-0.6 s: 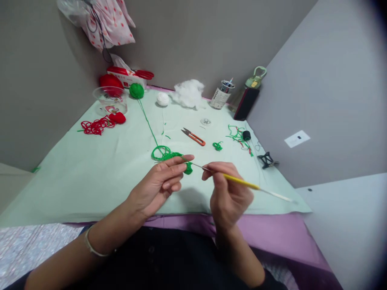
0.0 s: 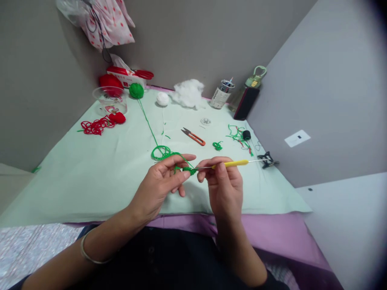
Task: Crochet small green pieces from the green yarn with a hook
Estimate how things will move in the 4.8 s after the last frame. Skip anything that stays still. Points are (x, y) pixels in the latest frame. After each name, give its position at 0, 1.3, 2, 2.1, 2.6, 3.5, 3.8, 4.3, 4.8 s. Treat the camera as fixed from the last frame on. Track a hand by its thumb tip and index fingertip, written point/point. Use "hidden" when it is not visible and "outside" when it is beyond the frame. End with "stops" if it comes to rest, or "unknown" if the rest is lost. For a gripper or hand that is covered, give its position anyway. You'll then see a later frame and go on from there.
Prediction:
yellow-handled crochet hook: (233, 164) (222, 191) (233, 163) (237, 171) (240, 174) (231, 165) (235, 167) (210, 208) (234, 174)
right hand: (219, 162)/(209, 165) (204, 174)/(197, 169) (218, 163)/(209, 165) (215, 169)/(205, 167) (215, 169)/(205, 167) (214, 164)/(205, 164) (217, 167)/(207, 167) (199, 180)/(192, 173) (213, 169)/(203, 165)

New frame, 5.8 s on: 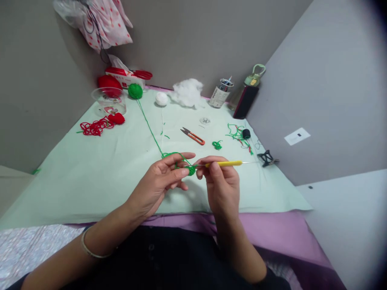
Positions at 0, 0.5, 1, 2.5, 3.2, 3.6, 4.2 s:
yellow-handled crochet hook: (227, 164) (224, 193) (227, 175) (237, 173) (225, 170) (229, 164) (233, 168)
right hand: (211, 161)/(202, 162) (199, 178)/(190, 171) (206, 167)/(197, 165) (211, 169)/(202, 166) (209, 166)/(201, 165) (215, 162)/(204, 165) (211, 167)/(202, 165)

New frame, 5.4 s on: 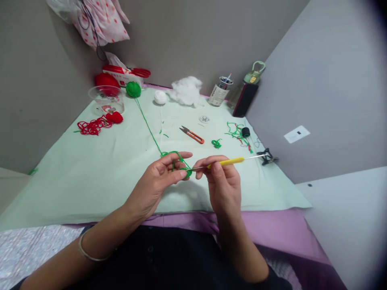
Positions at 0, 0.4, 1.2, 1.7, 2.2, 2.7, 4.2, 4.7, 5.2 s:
yellow-handled crochet hook: (229, 162) (204, 205) (237, 168) (227, 165) (224, 160) (228, 161) (226, 168) (230, 183) (226, 174)
right hand: (214, 162)/(204, 165) (193, 178)/(184, 172) (212, 166)/(204, 164) (208, 164)/(198, 163) (212, 160)/(202, 163) (215, 159)/(205, 163) (206, 163)/(199, 163) (201, 173)/(192, 168) (205, 166)/(196, 164)

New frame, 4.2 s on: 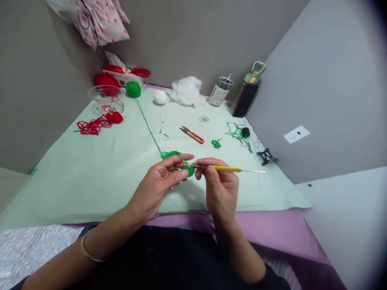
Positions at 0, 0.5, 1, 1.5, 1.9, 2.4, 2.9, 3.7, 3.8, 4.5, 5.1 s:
yellow-handled crochet hook: (226, 168) (229, 183) (225, 175) (230, 167) (227, 162) (219, 190) (206, 200) (227, 167) (228, 166) (226, 161) (200, 204)
right hand: (206, 163)/(198, 163) (200, 174)/(192, 169) (204, 166)/(196, 164) (210, 165)/(200, 164) (213, 161)/(202, 164) (200, 172)/(192, 167) (193, 174)/(187, 166) (208, 164)/(199, 162) (211, 163)/(202, 162) (213, 158)/(204, 163) (191, 178)/(182, 171)

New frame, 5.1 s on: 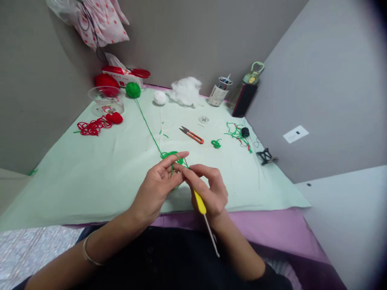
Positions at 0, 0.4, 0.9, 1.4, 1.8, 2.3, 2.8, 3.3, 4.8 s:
yellow-handled crochet hook: (201, 204) (227, 174) (234, 166) (228, 160) (226, 191) (229, 171) (232, 168) (229, 163) (231, 167)
right hand: (192, 179)/(184, 172) (206, 166)/(196, 165) (211, 164)/(202, 163) (215, 159)/(205, 163) (198, 178)/(189, 172) (209, 165)/(200, 165) (210, 166)/(202, 164) (215, 161)/(207, 162) (213, 163)/(204, 162)

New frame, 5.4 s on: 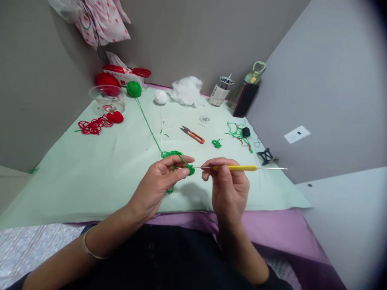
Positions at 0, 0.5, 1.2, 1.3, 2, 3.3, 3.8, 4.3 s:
yellow-handled crochet hook: (238, 168) (237, 168) (237, 170) (234, 170) (237, 170) (238, 172) (235, 165) (236, 175)
right hand: (222, 164)/(212, 164) (219, 165)/(210, 167) (217, 167)/(207, 169) (214, 168)/(205, 169) (217, 166)/(208, 165) (216, 168)/(206, 167) (219, 163)/(209, 165) (213, 169)/(203, 168)

